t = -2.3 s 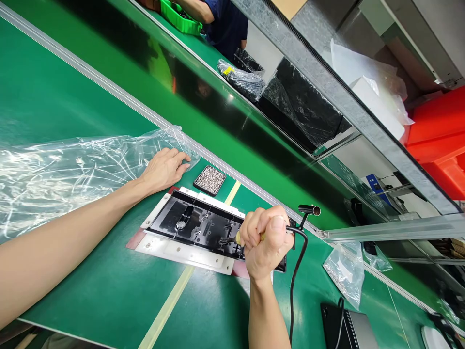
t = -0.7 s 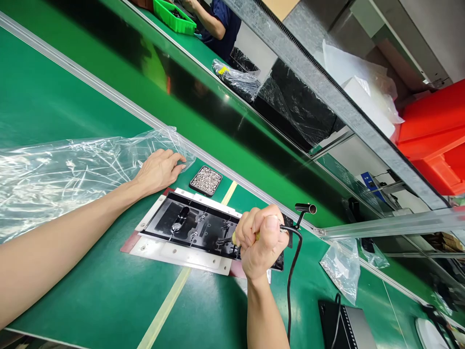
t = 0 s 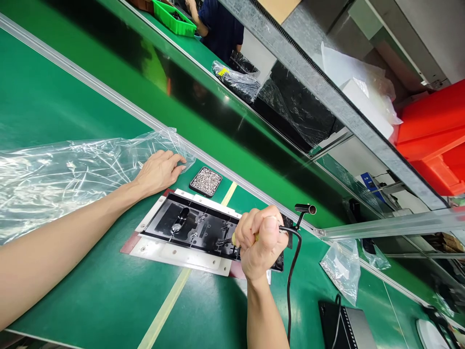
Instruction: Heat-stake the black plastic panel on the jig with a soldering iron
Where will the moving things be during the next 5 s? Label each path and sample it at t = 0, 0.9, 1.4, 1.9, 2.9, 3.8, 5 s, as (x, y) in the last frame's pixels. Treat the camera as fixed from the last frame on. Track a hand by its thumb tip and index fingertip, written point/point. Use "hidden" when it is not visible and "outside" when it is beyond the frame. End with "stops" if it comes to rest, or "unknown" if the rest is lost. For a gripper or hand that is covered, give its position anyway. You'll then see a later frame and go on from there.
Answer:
left hand: (183, 166)/(183, 163) (183, 166)/(183, 164) (183, 166)/(184, 164) (183, 165)/(184, 164) (183, 166)/(183, 164) (180, 163)/(183, 165) (206, 218)/(203, 225)

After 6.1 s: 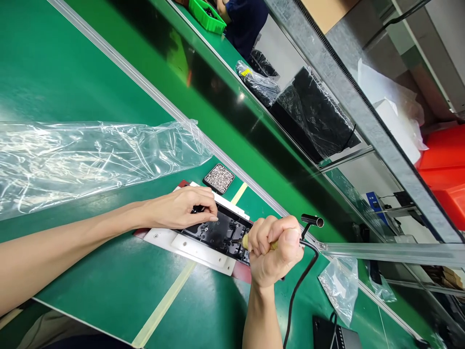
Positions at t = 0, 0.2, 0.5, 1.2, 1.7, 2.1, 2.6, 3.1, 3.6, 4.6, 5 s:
right hand: (290, 218)/(272, 246) (290, 219)/(272, 248) (288, 218)/(271, 246) (290, 219)/(272, 245) (289, 219)/(271, 246) (290, 220)/(272, 246) (289, 219)/(272, 248) (293, 217)/(274, 246) (291, 211)/(276, 240) (285, 210)/(276, 244) (282, 211)/(276, 244)

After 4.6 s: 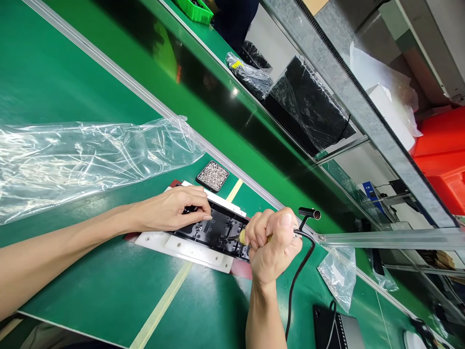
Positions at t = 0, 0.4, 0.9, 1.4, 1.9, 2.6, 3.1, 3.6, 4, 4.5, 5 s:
yellow-handled soldering iron: (244, 237) (244, 237) (243, 238) (243, 237) (243, 238) (244, 239) (265, 235) (263, 220) (255, 220) stops
right hand: (278, 205)/(271, 240) (275, 206)/(270, 240) (274, 207)/(270, 240) (275, 207)/(269, 240) (275, 206)/(268, 239) (269, 216)/(268, 242) (323, 205)/(298, 238) (325, 189)/(295, 221) (301, 185)/(284, 220) (290, 184)/(279, 218) (295, 182)/(278, 215)

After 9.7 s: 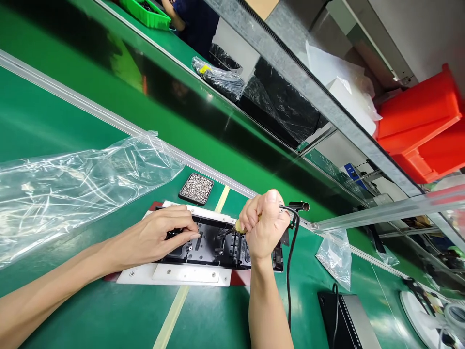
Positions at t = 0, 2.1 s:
right hand: (268, 182)/(262, 217) (262, 188)/(256, 209)

